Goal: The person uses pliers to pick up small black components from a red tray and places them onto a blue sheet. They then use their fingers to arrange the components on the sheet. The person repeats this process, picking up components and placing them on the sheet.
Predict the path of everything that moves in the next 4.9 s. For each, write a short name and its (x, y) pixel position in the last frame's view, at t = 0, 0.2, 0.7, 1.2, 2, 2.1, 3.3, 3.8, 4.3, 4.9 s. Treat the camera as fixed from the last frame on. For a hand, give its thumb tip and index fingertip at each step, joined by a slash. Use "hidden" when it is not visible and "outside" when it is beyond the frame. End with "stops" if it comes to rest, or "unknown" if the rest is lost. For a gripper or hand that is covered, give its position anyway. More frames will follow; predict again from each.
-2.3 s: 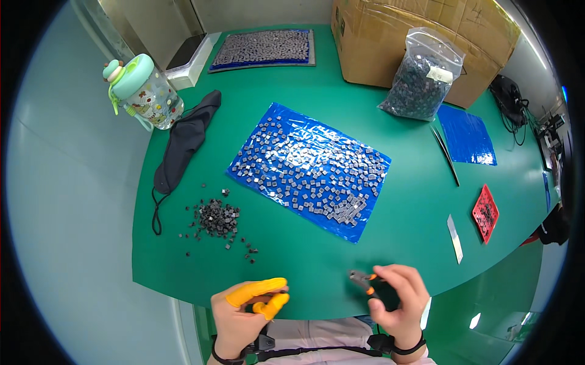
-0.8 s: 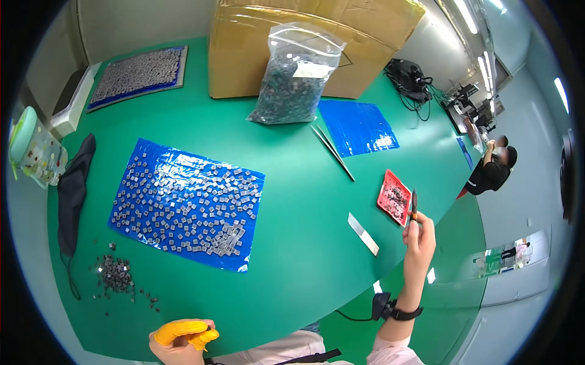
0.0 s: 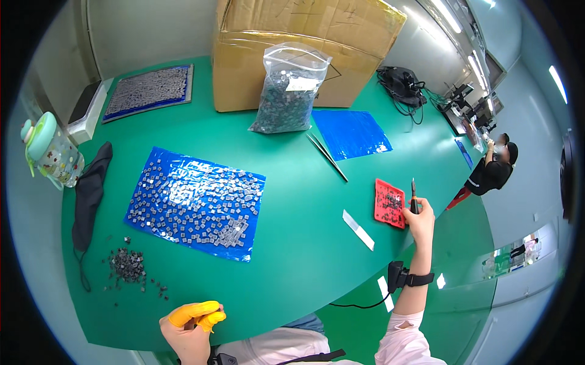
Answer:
orange and black pliers: (414, 198) (412, 201) (384, 205) (297, 255) (280, 322) (280, 322) (290, 323) (288, 322) (287, 325) (293, 317)
red plastic tray: (389, 203) (386, 210) (350, 228) (264, 285) (251, 286) stops
small black component: hidden hidden (218, 304) (219, 311) (251, 324) (252, 324) (265, 325) hidden hidden hidden
left hand: (213, 308)/(207, 303) (218, 309)/(208, 299) (218, 306)/(205, 288) (219, 314)/(200, 294) (235, 321)/(231, 308) (236, 322)/(232, 309) (241, 328)/(243, 314) (248, 329)/(243, 310) (259, 340)/(258, 326) (261, 326)/(249, 304)
right hand: (405, 209)/(411, 204) (404, 213)/(409, 206) (376, 219)/(381, 210) (295, 271)/(299, 255) (283, 326)/(272, 303) (284, 326)/(273, 303) (295, 327)/(285, 303) (291, 321)/(279, 303) (289, 322)/(274, 306) (295, 319)/(281, 295)

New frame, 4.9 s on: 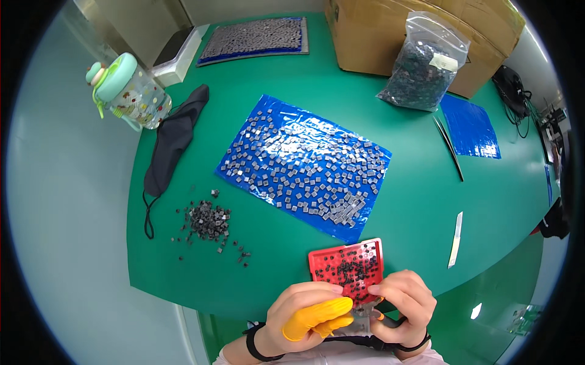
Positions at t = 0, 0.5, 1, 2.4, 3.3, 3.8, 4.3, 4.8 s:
orange and black pliers: (373, 314) (366, 323) (363, 328) (370, 316) (373, 313) (372, 306) stops
left hand: (338, 315)/(342, 295) (332, 332)/(327, 314) (335, 340)/(330, 318) (336, 313)/(334, 298) (333, 316)/(340, 303) (338, 310)/(334, 293) (339, 307)/(333, 290) (336, 307)/(339, 291)
right hand: (371, 315)/(373, 289) (367, 327)/(360, 302) (365, 330)/(358, 312) (372, 314)/(373, 291) (377, 311)/(375, 289) (375, 308)/(375, 283) (371, 308)/(371, 282) (374, 307)/(376, 283)

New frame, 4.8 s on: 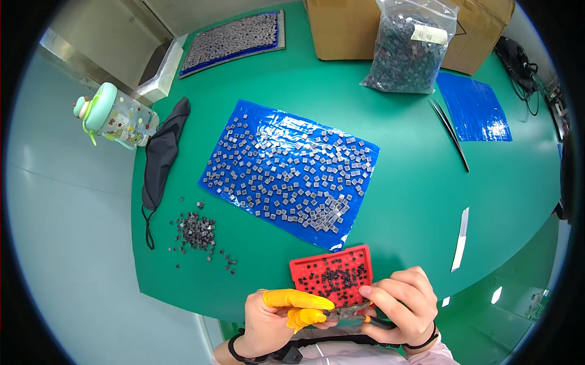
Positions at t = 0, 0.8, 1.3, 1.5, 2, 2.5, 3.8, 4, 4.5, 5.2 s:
orange and black pliers: (358, 314) (362, 322) (366, 293) (368, 290) (363, 291) (361, 291) (364, 289) (363, 288) (367, 284) (358, 316)
small black component: (326, 313) (331, 323) (307, 317) (306, 316) hidden hidden (268, 214) (259, 213) stops
left hand: (318, 316)/(322, 300) (331, 325)/(323, 310) (303, 310)/(304, 303) (304, 315)/(303, 300) (310, 305)/(322, 291) (312, 310)/(328, 299) (254, 242)/(256, 224) (245, 245)/(249, 225) (226, 284)/(221, 272) (314, 326)/(305, 307)
right hand: (367, 314)/(364, 291) (370, 317)/(362, 297) (382, 301)/(375, 274) (384, 296)/(378, 270) (381, 297)/(371, 272) (376, 297)/(367, 272) (377, 294)/(371, 269) (377, 293)/(372, 268) (381, 291)/(377, 264) (363, 318)/(359, 293)

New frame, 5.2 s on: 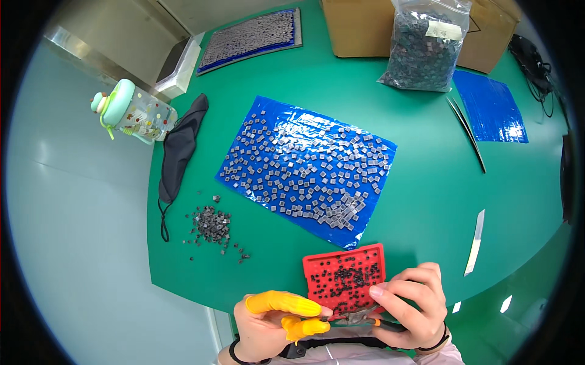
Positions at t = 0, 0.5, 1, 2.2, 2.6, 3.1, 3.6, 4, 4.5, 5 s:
orange and black pliers: (367, 317) (366, 315) (374, 316) (375, 318) (373, 321) (381, 287) (383, 286) stops
small black component: (324, 318) (331, 318) (341, 320) (344, 322) (339, 323) (306, 307) (293, 214) (300, 215) (287, 212) (287, 212)
left hand: (322, 324)/(315, 304) (309, 317)/(306, 304) (333, 323)/(332, 299) (334, 333)/(326, 297) (334, 328)/(330, 304) (301, 308)/(293, 295) (275, 244)/(276, 229) (279, 246)/(276, 235) (220, 253)/(220, 238) (240, 268)/(235, 258)
right hand: (372, 319)/(370, 292) (366, 319)/(366, 291) (378, 315)/(375, 296) (379, 317)/(376, 297) (376, 318)/(373, 299) (394, 295)/(389, 270) (398, 291)/(394, 267) stops

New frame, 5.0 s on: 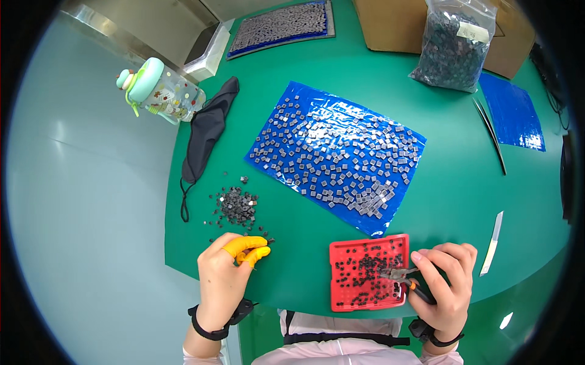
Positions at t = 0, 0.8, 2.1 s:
orange and black pliers: (405, 276) (386, 309) (385, 321)
small black component: (271, 241) (353, 309) (355, 323)
left hand: (261, 253)/(257, 242) (336, 309)/(337, 287) (349, 321)/(356, 310)
right hand: (415, 287)/(417, 258) (392, 309)/(391, 284) (381, 325)/(386, 299)

